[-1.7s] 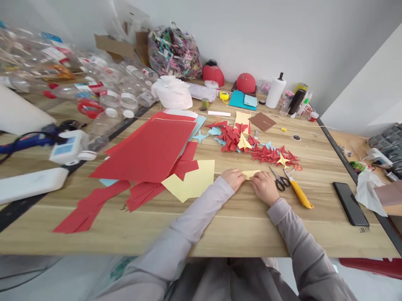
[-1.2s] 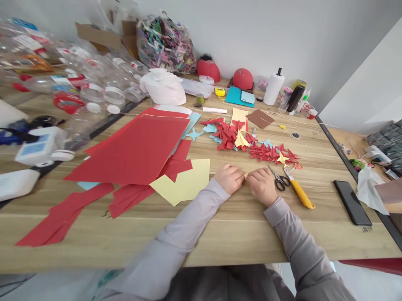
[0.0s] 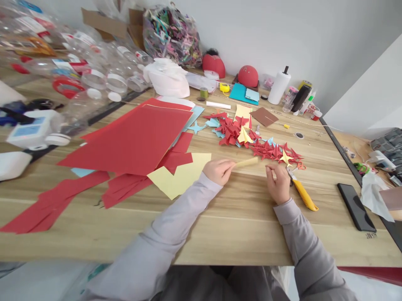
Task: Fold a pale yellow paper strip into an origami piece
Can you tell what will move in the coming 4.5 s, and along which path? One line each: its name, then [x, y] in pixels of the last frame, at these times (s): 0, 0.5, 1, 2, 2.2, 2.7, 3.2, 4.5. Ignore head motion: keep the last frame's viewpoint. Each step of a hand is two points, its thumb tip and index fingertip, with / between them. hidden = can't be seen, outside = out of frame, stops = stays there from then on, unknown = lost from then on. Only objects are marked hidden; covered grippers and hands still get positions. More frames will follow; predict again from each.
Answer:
pale yellow folded paper: [245, 163] [250, 175] [244, 180] [250, 174] [250, 174] [253, 169] [253, 174] [249, 173]
left hand: [234, 164]/[237, 166] [250, 178]/[249, 173] [248, 173]/[244, 169] [233, 153]/[237, 157] [243, 162]/[242, 162] [247, 171]/[243, 164] [242, 171]/[245, 169] [245, 177]/[248, 178]
right hand: [267, 169]/[265, 168] [257, 172]/[262, 169] [247, 181]/[248, 187] [257, 176]/[253, 177] [262, 175]/[257, 175] [267, 174]/[276, 159] [262, 173]/[263, 163] [252, 179]/[248, 179]

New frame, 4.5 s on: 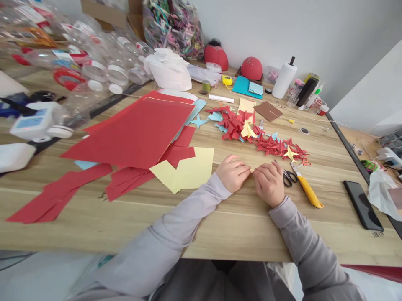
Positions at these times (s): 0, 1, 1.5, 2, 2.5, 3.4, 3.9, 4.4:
pale yellow folded paper: [252, 169] [251, 167] [259, 159] [252, 170] [249, 172] [249, 181] [251, 184] [250, 188]
left hand: [248, 172]/[252, 174] [243, 167]/[247, 168] [229, 155]/[234, 153] [245, 162]/[250, 155] [243, 160]/[248, 153] [245, 166]/[245, 163] [240, 165]/[241, 153] [243, 168]/[245, 166]
right hand: [256, 175]/[252, 175] [263, 171]/[258, 172] [269, 166]/[266, 168] [257, 171]/[255, 174] [254, 173]/[253, 177] [259, 170]/[260, 170] [258, 172]/[259, 171] [261, 175]/[259, 168]

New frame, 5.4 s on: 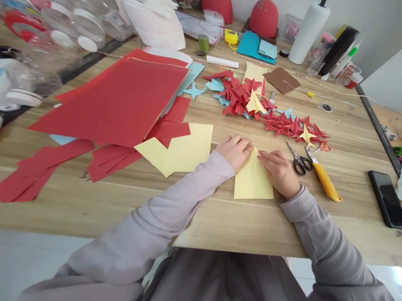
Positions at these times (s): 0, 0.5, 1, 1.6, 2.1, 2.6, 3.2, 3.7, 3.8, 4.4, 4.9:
left hand: [248, 151]/[251, 149] [248, 151]/[251, 150] [248, 151]/[251, 149] [248, 152]/[254, 148] [248, 152]/[253, 148] [248, 152]/[253, 148] [249, 153]/[255, 149] [255, 160]/[255, 149] stops
right hand: [265, 162]/[253, 159] [264, 164]/[253, 161] [262, 165]/[253, 163] [263, 165]/[253, 163] [263, 165]/[254, 163] [263, 164]/[255, 163] [263, 164]/[255, 162] [262, 165]/[255, 163] [262, 165]/[255, 163] [260, 164]/[259, 168] [263, 165]/[264, 160]

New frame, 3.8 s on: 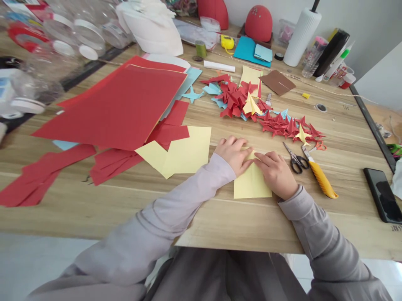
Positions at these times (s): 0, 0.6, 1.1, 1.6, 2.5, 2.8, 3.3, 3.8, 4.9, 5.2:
left hand: [253, 161]/[252, 150] [252, 159]/[251, 150] [252, 160]/[254, 150] [253, 161]/[255, 158] [255, 161]/[252, 164] [254, 162]/[251, 163] [238, 150]/[241, 144] [245, 155]/[254, 152] [243, 160]/[245, 163] [244, 160]/[245, 164]
right hand: [260, 165]/[253, 163] [257, 164]/[256, 168] [261, 165]/[261, 160] [260, 167]/[260, 163] [261, 163]/[259, 159] [269, 167]/[268, 171] [253, 160]/[249, 157] [251, 162]/[249, 157] [254, 160]/[249, 148] [255, 160]/[249, 148]

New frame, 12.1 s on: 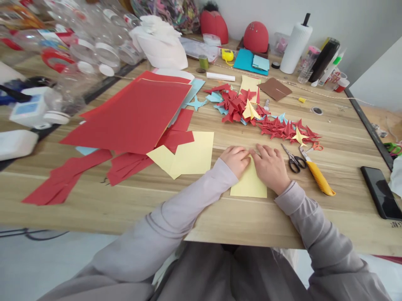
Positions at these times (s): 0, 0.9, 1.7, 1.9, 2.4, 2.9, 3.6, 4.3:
left hand: [249, 160]/[250, 160] [240, 155]/[245, 154] [237, 162]/[237, 162] [247, 157]/[247, 159] [251, 164]/[251, 164] [249, 169]/[250, 168] [249, 165]/[249, 166] [248, 159]/[251, 159]
right hand: [256, 160]/[250, 151] [256, 159]/[250, 150] [256, 160]/[250, 151] [257, 159]/[251, 150] [254, 158]/[253, 152] [255, 154]/[255, 150] [260, 153]/[256, 146] [256, 160]/[260, 162]

